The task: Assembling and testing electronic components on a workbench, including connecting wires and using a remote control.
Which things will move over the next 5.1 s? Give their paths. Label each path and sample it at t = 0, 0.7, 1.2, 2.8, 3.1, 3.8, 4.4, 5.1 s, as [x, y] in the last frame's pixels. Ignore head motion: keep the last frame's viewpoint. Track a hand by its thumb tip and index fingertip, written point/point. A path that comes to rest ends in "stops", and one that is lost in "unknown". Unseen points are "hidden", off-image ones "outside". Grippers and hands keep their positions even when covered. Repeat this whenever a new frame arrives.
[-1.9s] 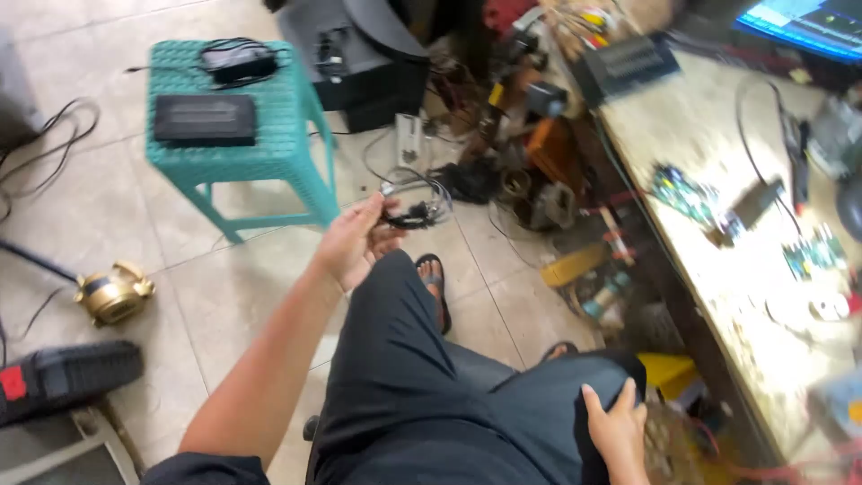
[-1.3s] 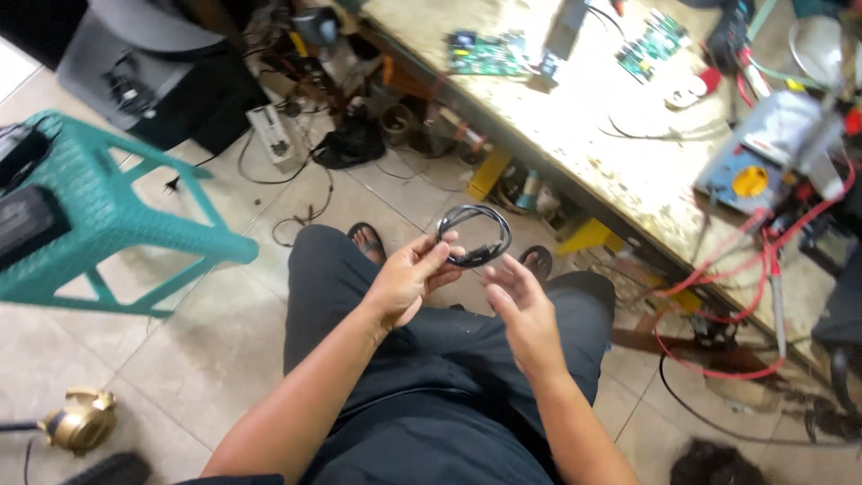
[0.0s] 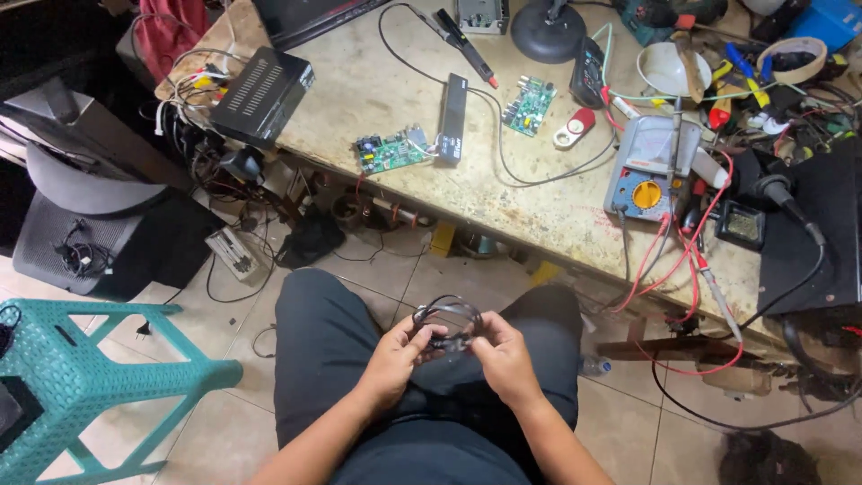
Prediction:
black power cable with white connector: [447, 325] [414, 324] [469, 288] hidden [378, 297] [376, 276] [421, 264] [428, 244]
open metal set-top box chassis: [482, 13] [482, 13] [482, 13] [482, 13] outside [521, 136] [523, 215] [514, 198]
left hand: [430, 330]/[440, 317] [388, 341]/[398, 317] [419, 258]/[431, 224] unknown
right hand: [472, 339]/[464, 336] [444, 324]/[436, 332] [483, 258]/[468, 250] [507, 8]/[512, 26] [510, 5]/[522, 18] [547, 156]/[549, 167] [552, 240]/[568, 229] [492, 250]/[521, 216]

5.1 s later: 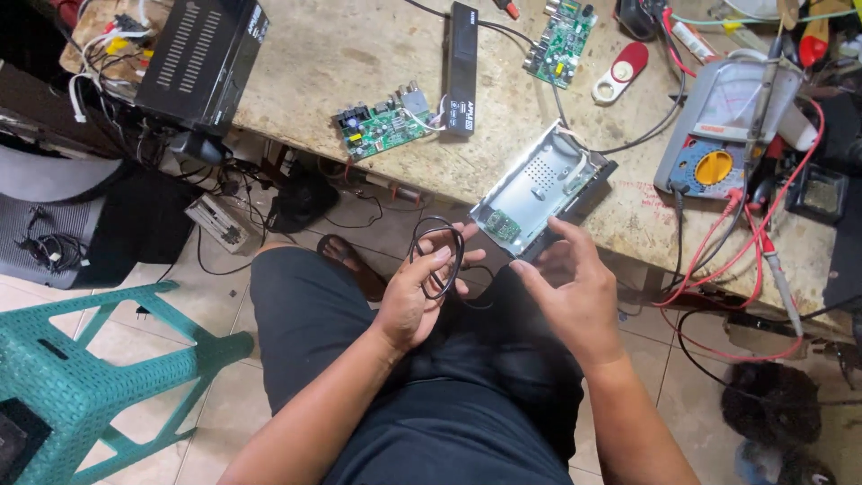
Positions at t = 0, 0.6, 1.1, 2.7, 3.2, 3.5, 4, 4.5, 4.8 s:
black power cable with white connector: [438, 259] [409, 255] [385, 274] [497, 286] [442, 289] [436, 311] [412, 312] [414, 287] [414, 284]
open metal set-top box chassis: [541, 191] [528, 168] stops
left hand: [446, 252]/[459, 224] [376, 229]/[409, 207] [324, 255]/[364, 231] [405, 249]/[406, 256] [439, 265]/[463, 258] [444, 294]/[448, 291] [422, 285]/[434, 301] [421, 284]/[423, 273] [421, 273]/[425, 263]
right hand: [517, 265]/[552, 221] [533, 268]/[530, 256] [422, 311]/[423, 272] unknown

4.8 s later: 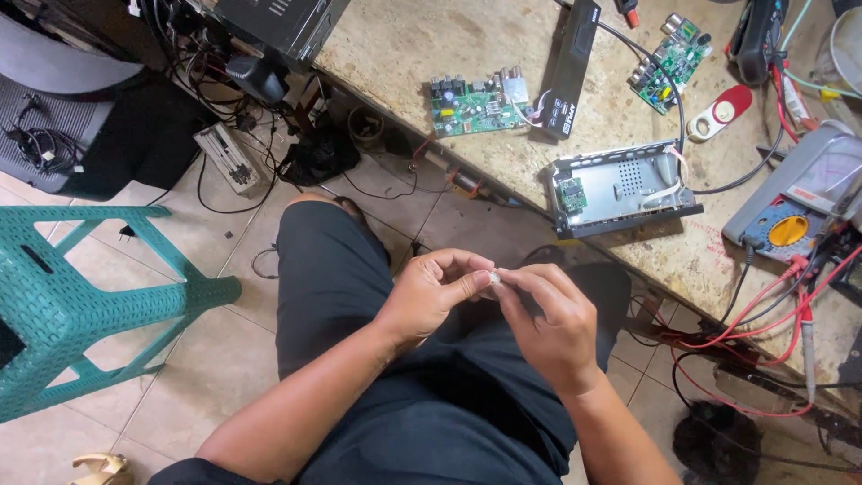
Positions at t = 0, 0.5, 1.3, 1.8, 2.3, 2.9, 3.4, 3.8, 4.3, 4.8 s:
black power cable with white connector: [489, 286] [476, 242] [459, 123] [447, 115] [435, 119] [432, 122] [433, 123] [429, 122] [426, 125] [429, 129]
left hand: [494, 274]/[496, 265] [475, 202]/[491, 200] [434, 160]/[439, 131] [422, 139]/[418, 108] [417, 141]/[405, 121] [414, 147]/[402, 128] [413, 148]/[402, 131] [412, 146]/[401, 128] [412, 151]/[399, 135] [409, 158]/[398, 141]
right hand: [494, 282]/[499, 272] [503, 224]/[488, 210] [503, 113]/[504, 104] [477, 120]/[483, 111] [466, 123]/[475, 115] [465, 121]/[472, 116] [469, 119]/[474, 116] [467, 118]/[473, 115] [462, 118]/[465, 121] [468, 124]/[472, 119]

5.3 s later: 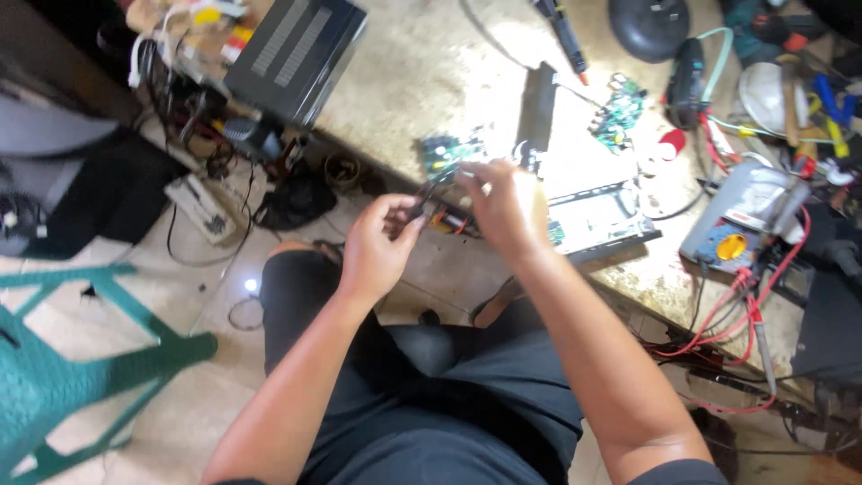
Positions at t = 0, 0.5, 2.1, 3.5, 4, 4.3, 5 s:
black power cable with white connector: [434, 189] [411, 207] hidden hidden hidden hidden [407, 250]
white ribbon wire: hidden hidden hidden hidden outside outside [546, 333]
right hand: [461, 179]/[461, 172] [516, 347]/[524, 328] [608, 319]/[648, 290] [812, 179]/[816, 187] outside outside [566, 341]/[571, 337]

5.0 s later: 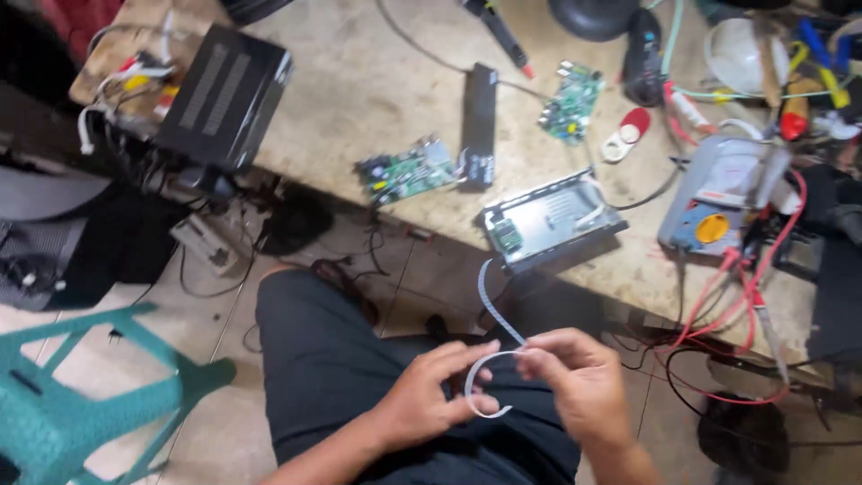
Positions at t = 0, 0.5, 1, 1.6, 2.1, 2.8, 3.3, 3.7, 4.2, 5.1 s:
white ribbon wire: [498, 348] [411, 341] [400, 348] [402, 351] [405, 351] [413, 353] [456, 348] [465, 337] [453, 327] [429, 348]
left hand: [493, 407]/[498, 347] [405, 332]/[411, 336] [371, 331]/[376, 323] [378, 330]/[374, 311] [375, 328]/[364, 312] [395, 346]/[360, 314] [439, 351]/[442, 351] [433, 330]/[428, 332] [432, 308]/[427, 307] [434, 329]/[444, 336]
right hand: [523, 353]/[528, 349] [437, 384]/[436, 376] [438, 382]/[433, 372] [425, 400]/[424, 391] [425, 395]/[424, 386] [443, 363]/[438, 358] [474, 353]/[468, 346] [504, 350]/[498, 352] [490, 350]/[483, 348] [460, 368]/[455, 369]

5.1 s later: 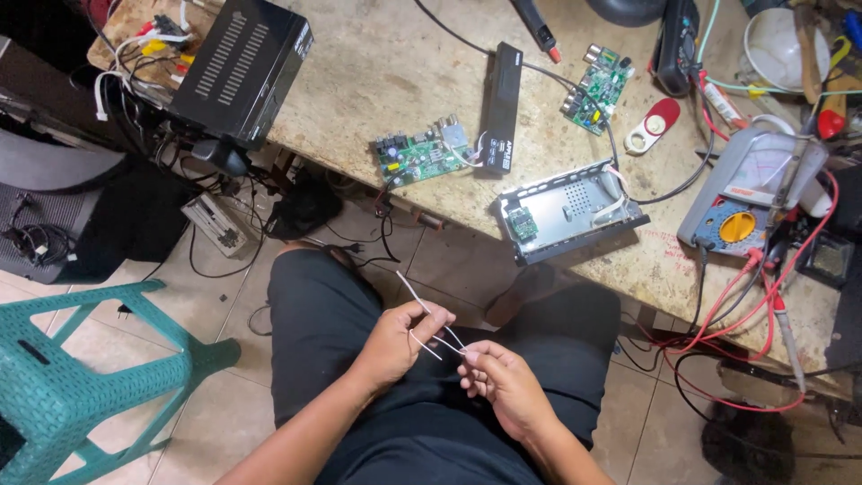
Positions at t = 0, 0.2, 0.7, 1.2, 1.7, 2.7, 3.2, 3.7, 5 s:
white ribbon wire: [438, 333] [439, 331] [434, 327] [439, 334] [439, 337] [407, 344] [388, 343] [396, 341] [352, 369]
left hand: [444, 312]/[454, 321] [433, 316]/[430, 326] [415, 303]/[412, 291] [425, 305]/[414, 288] [419, 310]/[402, 282] [400, 344]/[388, 294] [383, 337]/[383, 333] [375, 334]/[381, 328] [308, 364]/[314, 353]
right hand: [468, 354]/[463, 356] [475, 346]/[470, 349] [466, 350]/[462, 354] [460, 361]/[459, 359] [457, 368]/[467, 371] [421, 354]/[415, 363] [396, 356]/[389, 359] [419, 351]/[412, 355] [391, 384]/[391, 380]

